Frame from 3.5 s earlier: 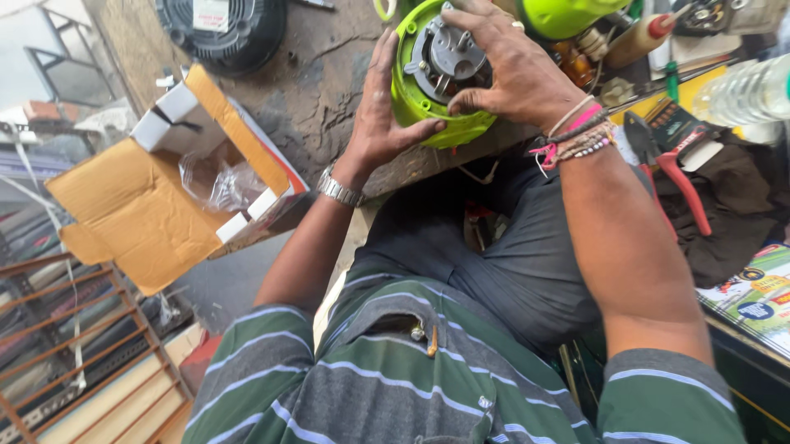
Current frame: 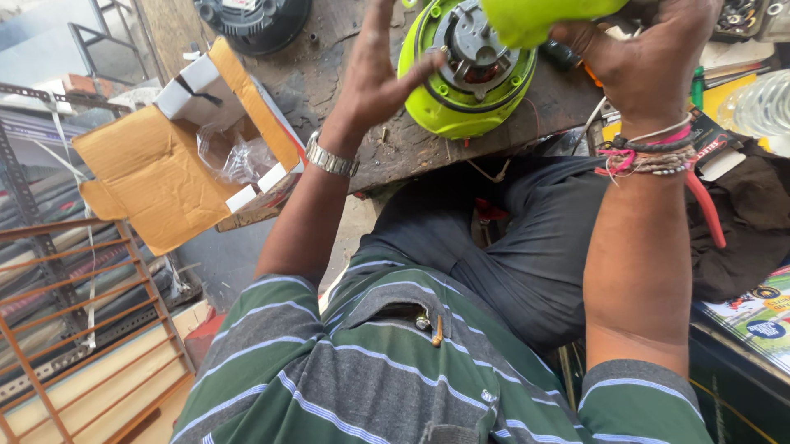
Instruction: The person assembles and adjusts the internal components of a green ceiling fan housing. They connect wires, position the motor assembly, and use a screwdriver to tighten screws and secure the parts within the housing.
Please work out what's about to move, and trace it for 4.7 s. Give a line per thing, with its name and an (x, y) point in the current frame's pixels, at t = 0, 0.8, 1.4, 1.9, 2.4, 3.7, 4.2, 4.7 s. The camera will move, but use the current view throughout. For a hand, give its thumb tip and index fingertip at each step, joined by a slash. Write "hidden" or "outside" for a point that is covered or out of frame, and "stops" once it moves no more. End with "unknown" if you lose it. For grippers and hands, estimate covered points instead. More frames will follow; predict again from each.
green lower housing with motor: (469, 69) (465, 83) (469, 65) (473, 66) (468, 72) (464, 93) (477, 95) (455, 101)
green top cover: (543, 17) (490, 27) (603, 10) (627, 15) (540, 29) (485, 39) (496, 41) (465, 45)
left hand: (448, 65)/outside (434, 38)/outside (452, 1)/outside (441, 24)/(436, 6) (422, 16)/outside (456, 22)/outside (476, 94)/outside (423, 82)/(386, 16)
right hand: (556, 46)/(591, 1) (507, 72)/outside outside outside (576, 25)/outside (502, 82)/(529, 31) (518, 83)/(542, 28) (451, 68)/(492, 4)

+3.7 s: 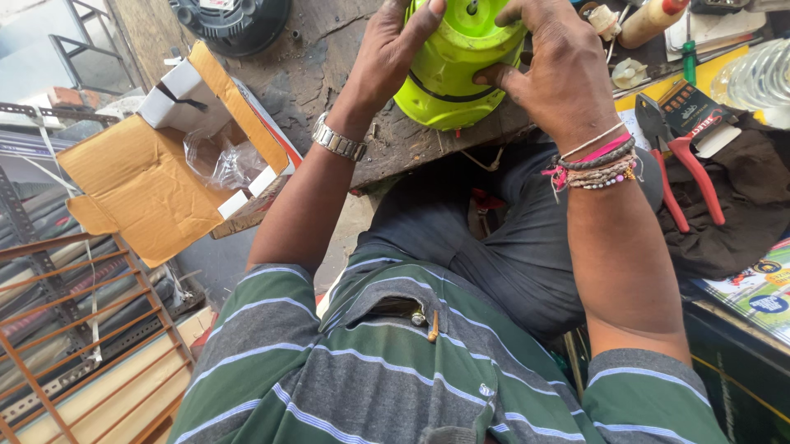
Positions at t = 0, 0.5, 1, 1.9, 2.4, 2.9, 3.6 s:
green lower housing with motor: (449, 89) (463, 90) (440, 97) (461, 67) (434, 45) (434, 43) (532, 44)
green top cover: (467, 33) (477, 34) (447, 40) (522, 14) (542, 24) (499, 58) hidden
left hand: (436, 17)/outside (461, 89)/outside (406, 80)/(364, 13) (405, 49)/(423, 33) (391, 4)/(401, 7) (455, 18)/(453, 6) (580, 116)/(574, 110)
right hand: (487, 76)/(511, 23) (503, 76)/(525, 18) (434, 64)/outside (551, 0)/outside (561, 52)/outside (495, 104)/(490, 23) (647, 22)/outside

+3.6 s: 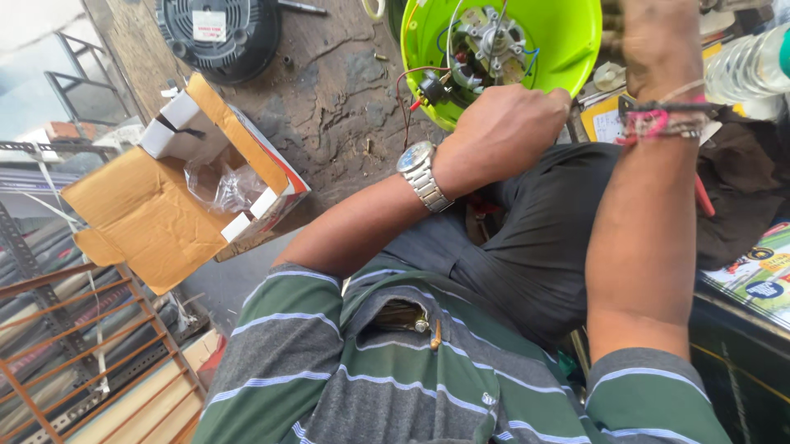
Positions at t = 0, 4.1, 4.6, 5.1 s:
green lower housing with motor: (500, 52) (484, 52) (479, 48) (477, 52)
left hand: (552, 120)/(546, 115) outside (375, 42)/outside (379, 40)/(388, 1)
right hand: (610, 23)/(598, 1) outside outside outside/(563, 9)

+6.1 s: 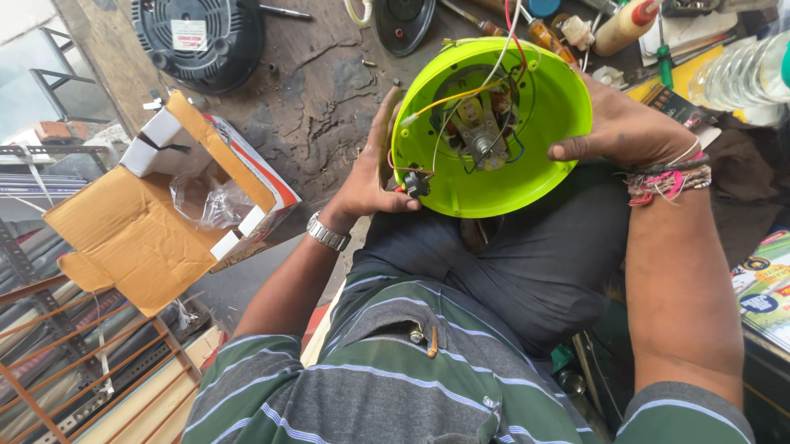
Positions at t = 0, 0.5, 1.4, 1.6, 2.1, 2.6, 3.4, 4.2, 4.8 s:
green lower housing with motor: (491, 126) (492, 107) (467, 58) (479, 62) (490, 62) (490, 57) (482, 58) (483, 63) (494, 67)
left hand: (416, 204)/(391, 91) (415, 181)/(405, 88) (408, 140)/(340, 56) (457, 152)/(404, 75) (466, 125)/(447, 84) (447, 132)/(423, 80) (413, 73)/(376, 14) (416, 78)/(391, 15) (419, 95)/(421, 53)
right hand: (549, 154)/(526, 75) (558, 115)/(530, 86) unknown

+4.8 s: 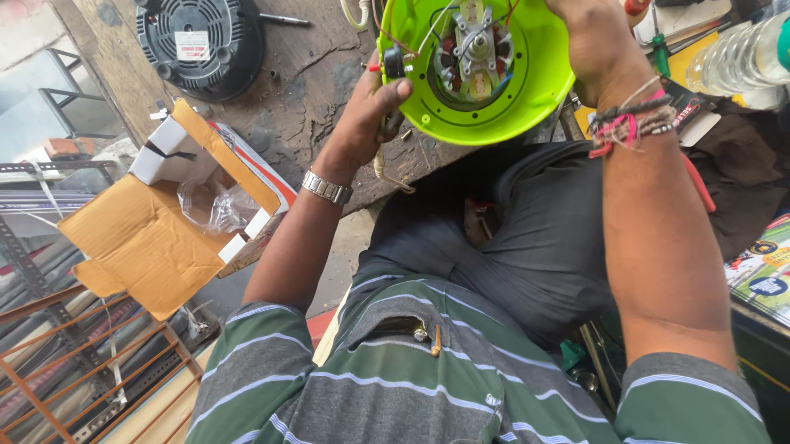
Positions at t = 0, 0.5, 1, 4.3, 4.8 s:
green lower housing with motor: (479, 59) (482, 120) (476, 45) (467, 73) (467, 73)
left hand: (406, 91)/(407, 49) (420, 191)/(395, 97) (403, 83)/(404, 44) (395, 76)/(394, 72) (383, 109)/(382, 100)
right hand: (543, 1)/(521, 7) (543, 73)/(526, 45) outside/(534, 1) unknown

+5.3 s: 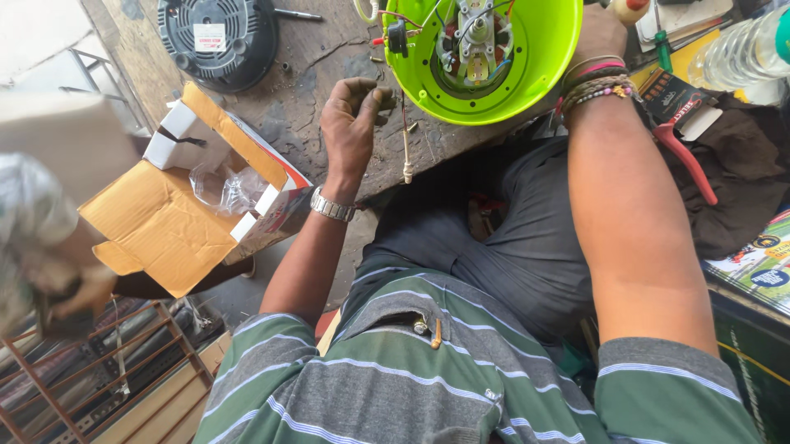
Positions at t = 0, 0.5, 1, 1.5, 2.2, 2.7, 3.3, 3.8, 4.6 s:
left hand: (378, 93)/(375, 86) (355, 80)/(347, 77) (375, 30)/(380, 21) outside outside (416, 5)/outside (456, 66)/(479, 11) (528, 55)/(531, 48) (535, 83)/(529, 76)
right hand: (561, 23)/(574, 21) (602, 12)/outside (766, 6)/(742, 10) outside outside outside outside outside outside

